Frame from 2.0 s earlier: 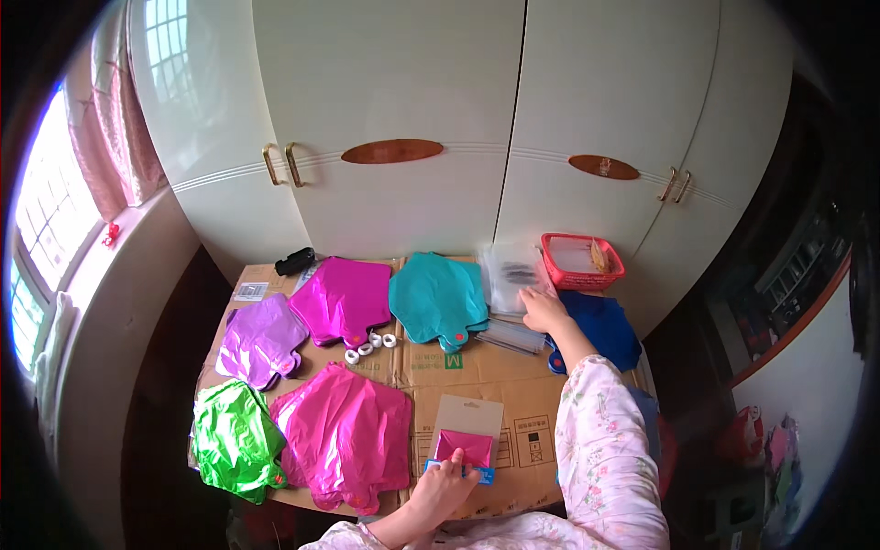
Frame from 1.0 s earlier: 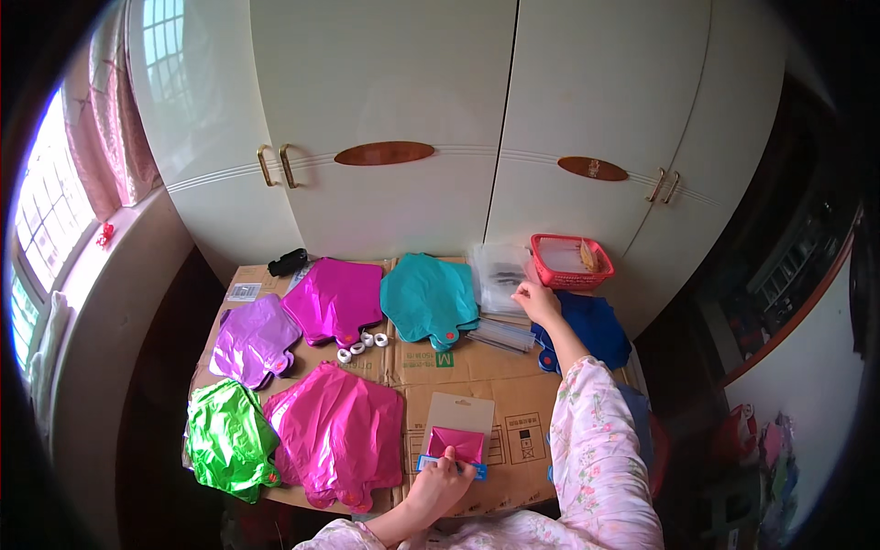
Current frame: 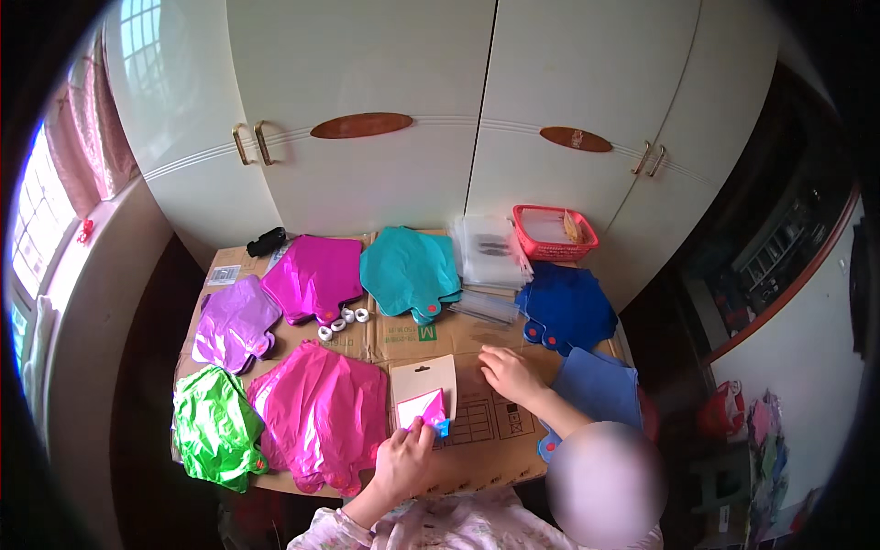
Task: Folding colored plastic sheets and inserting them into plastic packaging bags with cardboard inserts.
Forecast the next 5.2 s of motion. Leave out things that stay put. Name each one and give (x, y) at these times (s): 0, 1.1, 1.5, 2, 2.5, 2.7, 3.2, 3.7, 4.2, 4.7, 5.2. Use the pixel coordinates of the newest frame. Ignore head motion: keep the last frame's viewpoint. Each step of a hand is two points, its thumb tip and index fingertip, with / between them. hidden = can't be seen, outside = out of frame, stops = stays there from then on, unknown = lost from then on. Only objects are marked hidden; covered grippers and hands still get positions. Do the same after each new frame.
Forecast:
cardboard insert with folded pink foil sheet: (424, 399) (451, 409) (450, 405) (452, 406) (450, 406) (449, 403) (452, 384) (456, 381) (453, 370) (448, 377) (444, 372)
clear plastic packaging bag: (484, 344) (475, 346) (473, 349) (472, 353) (466, 356) (462, 359) (462, 355) (458, 362) (454, 356) (449, 366) (444, 363)
left hand: (425, 450)/(424, 433) (445, 459)/(451, 442) (445, 451)/(452, 438) (451, 450)/(455, 438) (449, 451)/(454, 439) (450, 447)/(454, 435) (448, 428)/(452, 418) (445, 430)/(451, 413) (443, 429)/(451, 409) (408, 414)/(413, 415) (406, 413)/(408, 419)
right hand: (481, 371)/(483, 356) (463, 371)/(465, 371) (461, 382)/(464, 380) (467, 382)/(469, 383) (467, 385)/(473, 385) (462, 392)/(467, 390) (464, 392)/(466, 387) (484, 416)/(466, 400) (473, 417)/(463, 402) (474, 421)/(470, 426) (476, 416)/(464, 418)

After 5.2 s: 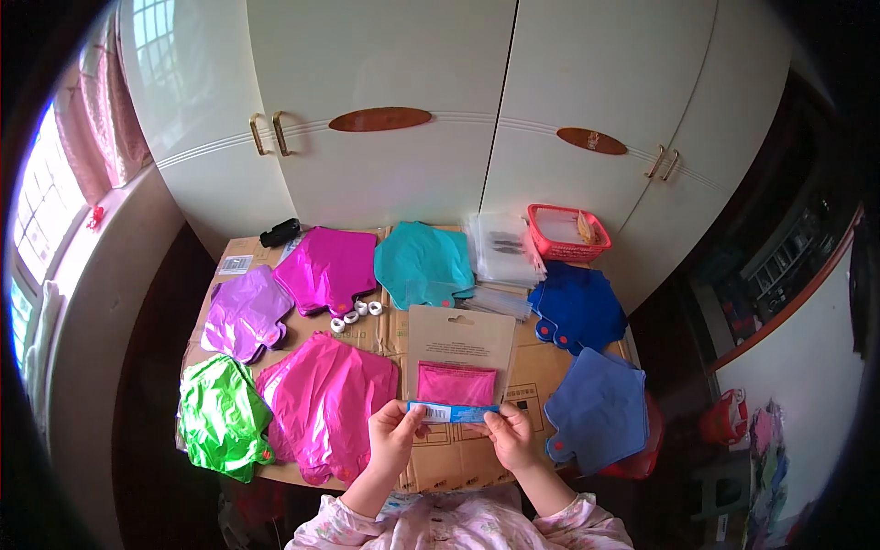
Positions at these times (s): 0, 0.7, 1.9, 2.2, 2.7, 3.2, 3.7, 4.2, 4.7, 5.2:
cardboard insert with folded pink foil sheet: (458, 367) (464, 361) (450, 368) (451, 383) stops
clear plastic packaging bag: (459, 357) (464, 359) (450, 368) (451, 383) stops
thin clear plastic straw: hidden hidden hidden hidden hidden (491, 291) (484, 431) (469, 443) (473, 427) hidden
left hand: (418, 406)/(421, 413) (424, 409)/(419, 417) (436, 417)/(422, 410) (440, 429)/(449, 410) (444, 434)/(447, 419) (449, 431)/(452, 415) (450, 427)/(457, 406) (450, 428)/(450, 417) (452, 433)/(451, 422) (451, 434)/(452, 424)
right hand: (488, 412)/(476, 413) (491, 411)/(486, 420) (473, 419)/(477, 409) (474, 424)/(476, 410) (506, 345)/(505, 339) (506, 308)/(512, 305) (505, 429)/(511, 425) (478, 464)/(481, 460) (478, 436)/(485, 434) (483, 443)/(482, 430)

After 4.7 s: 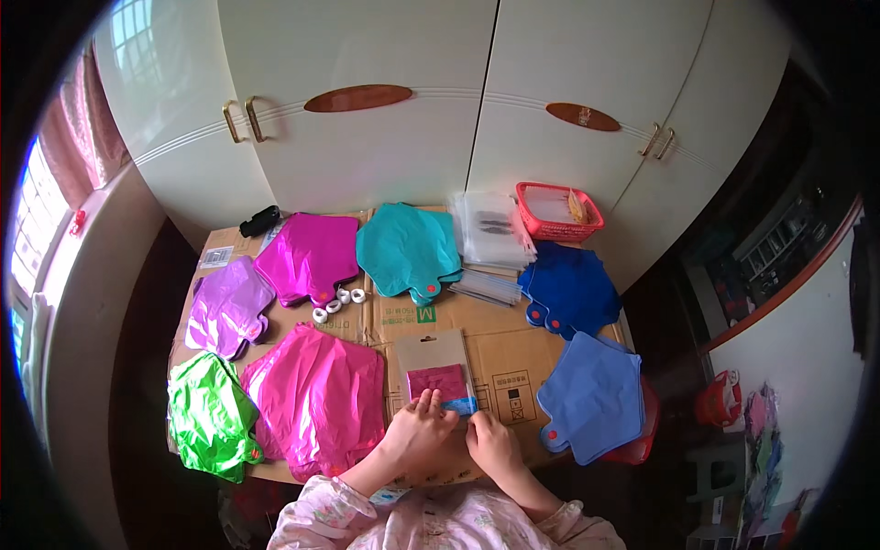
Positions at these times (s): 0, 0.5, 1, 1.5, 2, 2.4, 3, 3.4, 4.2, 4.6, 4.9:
cardboard insert with folded pink foil sheet: (436, 374) (438, 376) (437, 375) (436, 376) (434, 377) (434, 377) (434, 379) (434, 377) (435, 376) (447, 375) (533, 373)
clear plastic packaging bag: (436, 374) (438, 376) (437, 375) (436, 376) (434, 377) (434, 377) (434, 379) (434, 377) (435, 376) (447, 375) (533, 373)
left hand: (442, 424)/(440, 413) (441, 425)/(441, 415) (438, 424)/(440, 415) (441, 427)/(440, 417) (466, 432)/(464, 427) (465, 425)/(461, 421) (382, 428)/(380, 414) (402, 432)/(403, 425) (416, 413)/(392, 406) (426, 418)/(426, 415) (438, 408)/(450, 416)
right hand: (469, 426)/(476, 424) (475, 434)/(472, 420) (475, 415)/(468, 405) (481, 415)/(468, 405) (483, 412)/(467, 405) (480, 428)/(466, 408) (469, 422)/(465, 409) (470, 419)/(472, 415) (464, 409)/(477, 377) (480, 410)/(481, 417) (562, 411)/(560, 417)

